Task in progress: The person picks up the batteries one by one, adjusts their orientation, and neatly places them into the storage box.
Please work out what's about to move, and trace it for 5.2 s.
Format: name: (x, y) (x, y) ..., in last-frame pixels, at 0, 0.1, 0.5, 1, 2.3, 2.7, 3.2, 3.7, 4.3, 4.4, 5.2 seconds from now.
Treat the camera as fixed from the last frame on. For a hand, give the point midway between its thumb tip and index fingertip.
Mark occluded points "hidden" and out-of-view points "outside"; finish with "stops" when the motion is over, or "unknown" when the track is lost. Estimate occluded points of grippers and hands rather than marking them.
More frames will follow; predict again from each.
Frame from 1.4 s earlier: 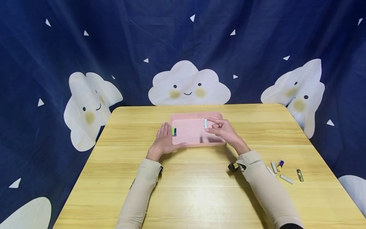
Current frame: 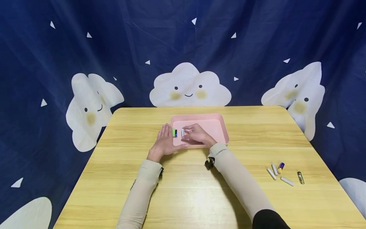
blue and yellow battery: (281, 167) (281, 167) (281, 167) (281, 167) (281, 167) (281, 167) (281, 167) (281, 166) (287, 169) (288, 169) (288, 173)
right hand: (181, 134) (180, 134) (177, 134) (176, 134) (224, 130) (261, 142) (274, 159) (274, 168) (280, 171) (281, 171) (287, 178)

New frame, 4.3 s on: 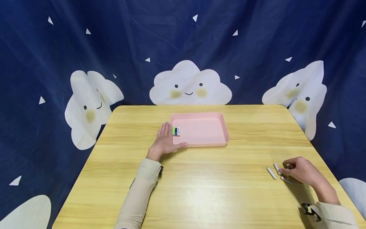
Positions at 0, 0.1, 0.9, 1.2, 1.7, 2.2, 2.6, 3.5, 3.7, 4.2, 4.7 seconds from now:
blue and yellow battery: (288, 169) (288, 169) (289, 173) (289, 172) (282, 168) (275, 163) (272, 160) (271, 150) (265, 141) (242, 127) (217, 122)
right hand: (280, 170) (282, 171) (287, 177) (288, 176) (283, 171) (273, 167) (270, 166) (270, 153) (264, 143) (242, 128) (217, 123)

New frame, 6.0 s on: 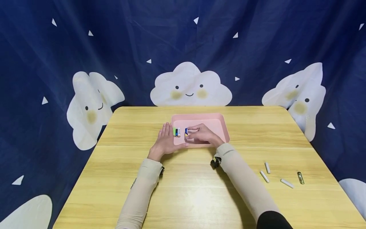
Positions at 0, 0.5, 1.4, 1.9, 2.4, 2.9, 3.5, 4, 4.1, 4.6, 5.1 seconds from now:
right hand: (185, 134) (183, 133) (180, 133) (185, 132) (201, 129) (222, 131) (247, 138) (261, 149) (263, 152) (269, 165) (267, 169)

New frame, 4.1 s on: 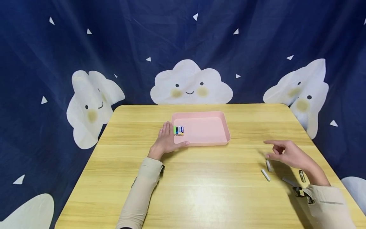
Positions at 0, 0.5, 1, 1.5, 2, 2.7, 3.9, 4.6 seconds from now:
slim white battery: (269, 166) (269, 166) (268, 166) (267, 164) (265, 157) (244, 139) (204, 127) (191, 130)
right hand: (264, 150) (270, 164) (268, 168) (266, 167) (264, 159) (243, 141) (203, 128) (190, 132)

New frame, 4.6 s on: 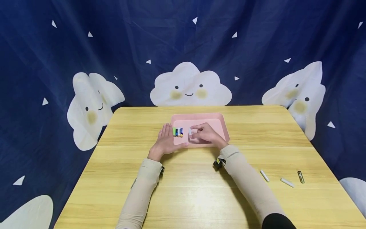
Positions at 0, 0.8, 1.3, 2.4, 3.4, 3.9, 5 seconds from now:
right hand: (189, 133) (184, 134) (183, 134) (218, 134) (259, 167) (261, 173) (257, 173)

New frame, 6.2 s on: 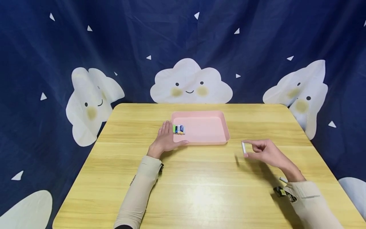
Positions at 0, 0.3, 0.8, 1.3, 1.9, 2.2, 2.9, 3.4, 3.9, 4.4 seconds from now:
slim white battery: (244, 148) (233, 135) (213, 122) (198, 122) (191, 128) (189, 129) (186, 130) stops
right hand: (243, 149) (233, 135) (213, 122) (197, 122) (189, 128) (188, 130) (184, 131) (184, 131) (192, 129) (214, 129)

